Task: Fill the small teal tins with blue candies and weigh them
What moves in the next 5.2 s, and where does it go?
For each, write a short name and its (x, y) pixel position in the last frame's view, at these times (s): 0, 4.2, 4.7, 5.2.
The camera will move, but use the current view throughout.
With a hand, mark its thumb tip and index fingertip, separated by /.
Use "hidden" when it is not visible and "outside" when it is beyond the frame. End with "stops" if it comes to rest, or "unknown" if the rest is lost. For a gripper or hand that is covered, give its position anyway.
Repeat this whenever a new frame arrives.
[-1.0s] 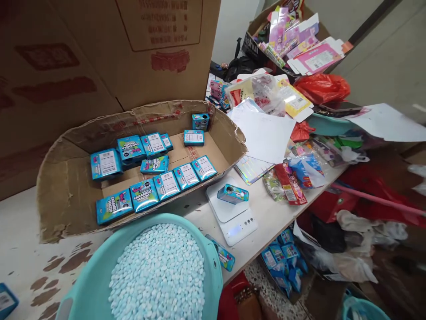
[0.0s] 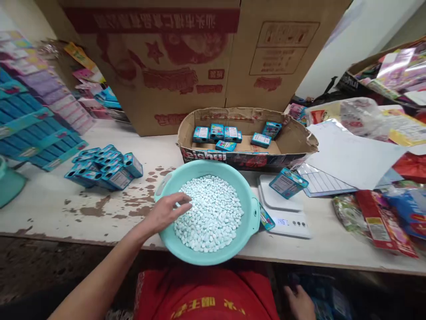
left hand: (192, 202)/(192, 203) (179, 191)/(172, 175) (181, 192)/(173, 175) (178, 184)/(172, 172)

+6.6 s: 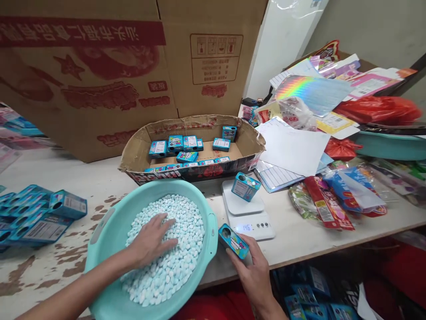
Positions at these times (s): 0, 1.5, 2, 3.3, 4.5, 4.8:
small teal candy tin: (246, 187) (165, 230) (165, 228) (246, 192) (180, 210) (168, 220)
small teal candy tin: (234, 243) (230, 254) stops
left hand: (174, 237)/(173, 221) (106, 194)/(123, 212) (112, 190)/(123, 210) (155, 239)/(158, 231) (135, 209)/(155, 202) (140, 213)/(145, 210)
right hand: (232, 249)/(235, 236) (146, 244)/(152, 226) (148, 241)/(151, 223) (285, 235)/(291, 232) (182, 217)/(179, 205) (168, 223)/(165, 213)

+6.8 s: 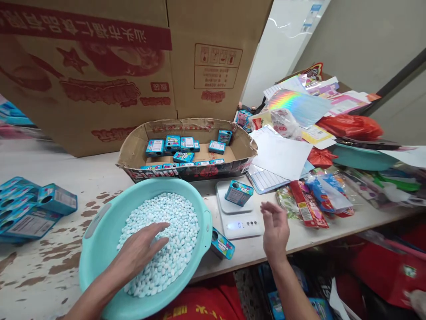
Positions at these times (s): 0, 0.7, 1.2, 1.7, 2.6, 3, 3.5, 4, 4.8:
small teal candy tin: (239, 193) (239, 193) (243, 196) (88, 170) (64, 221) stops
small teal candy tin: (222, 244) (224, 253) (227, 256) (228, 253) (190, 224) (167, 233) (164, 233) (167, 230) (225, 194)
left hand: (166, 236)/(171, 225) (172, 229)/(175, 218) (242, 202)/(251, 188) (92, 172)/(76, 162) unknown
right hand: (264, 212)/(266, 204) (219, 259)/(223, 244) (220, 260)/(225, 247) (218, 258)/(225, 246) (179, 231)/(189, 217) (164, 239)/(167, 227) (161, 241)/(162, 230) (162, 240)/(167, 227) (218, 197)/(228, 189)

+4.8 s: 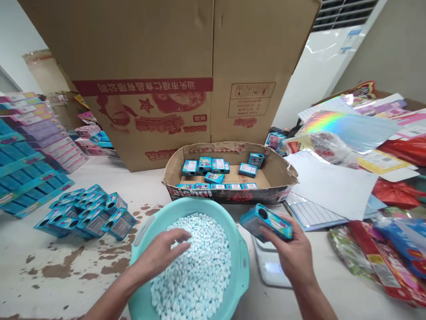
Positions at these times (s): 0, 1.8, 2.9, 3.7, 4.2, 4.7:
small teal candy tin: (266, 224) (281, 225) stops
small teal candy tin: hidden (217, 243) (201, 251) (201, 248) (212, 247) (211, 242)
right hand: (259, 226)/(268, 218) (211, 254)/(214, 232) (192, 258)/(194, 243) (194, 256)/(196, 241) (205, 257)/(212, 243) (204, 250)/(211, 235)

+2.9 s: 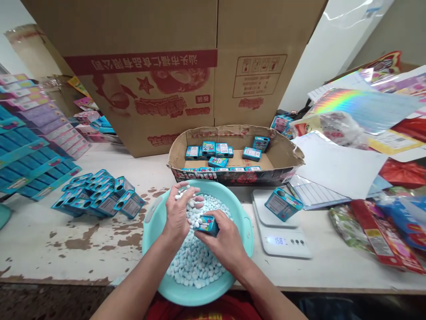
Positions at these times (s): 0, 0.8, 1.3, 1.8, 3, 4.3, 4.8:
small teal candy tin: (207, 225) (207, 222) (218, 221) (217, 217) (205, 224) (298, 249) (270, 261)
left hand: (194, 186)/(187, 185) (200, 189)/(198, 193) (201, 199)/(200, 200) (209, 260)/(214, 253) (197, 190)/(192, 194) (200, 221)/(198, 228) (202, 222)/(199, 227)
right hand: (199, 231)/(201, 218) (201, 229)/(203, 216) (212, 229)/(217, 217) (210, 224)/(217, 211) (201, 230)/(202, 218) (290, 251)/(299, 237) (265, 261)/(270, 251)

